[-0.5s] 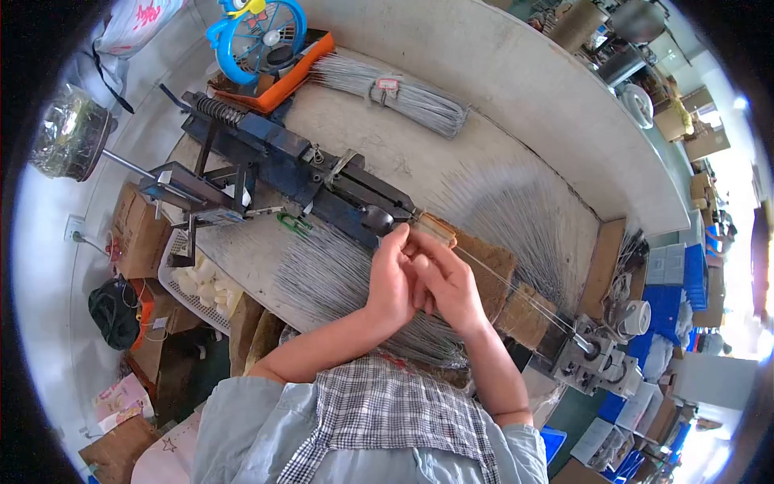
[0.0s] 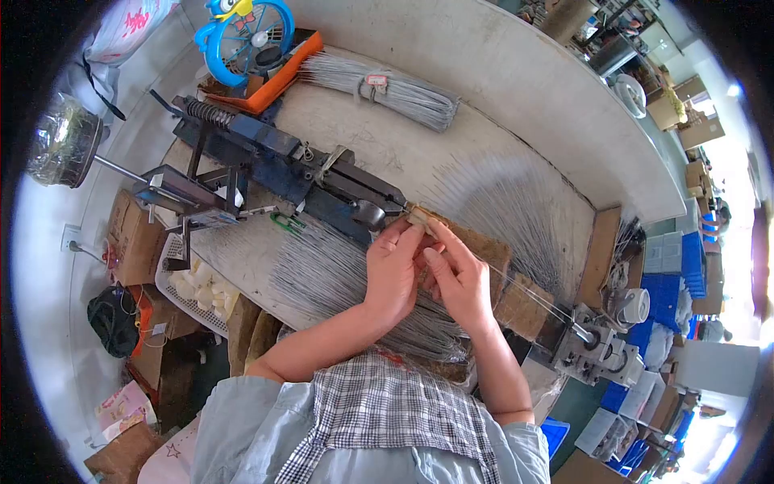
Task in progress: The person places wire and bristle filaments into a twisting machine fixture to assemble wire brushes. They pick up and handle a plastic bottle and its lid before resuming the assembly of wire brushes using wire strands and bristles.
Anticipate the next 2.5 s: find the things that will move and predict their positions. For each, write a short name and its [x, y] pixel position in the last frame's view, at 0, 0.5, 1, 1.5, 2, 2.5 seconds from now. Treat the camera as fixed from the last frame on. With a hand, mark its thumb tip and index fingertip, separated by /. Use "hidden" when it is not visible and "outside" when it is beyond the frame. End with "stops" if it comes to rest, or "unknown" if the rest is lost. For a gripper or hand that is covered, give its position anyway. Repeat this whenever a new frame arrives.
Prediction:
white bristle tuft: [422, 221] [428, 223] [430, 226] [453, 233] stops
left hand: [415, 228]/[428, 226] [401, 225]/[429, 226] [379, 211]/[423, 212] [374, 257]/[378, 237] [151, 233]/[164, 240] [326, 249]/[341, 246]
right hand: [427, 256]/[434, 221] [422, 261]/[420, 239] [460, 259]/[463, 246] [487, 320]/[491, 313] [483, 337]/[483, 330] [488, 343]/[489, 335]

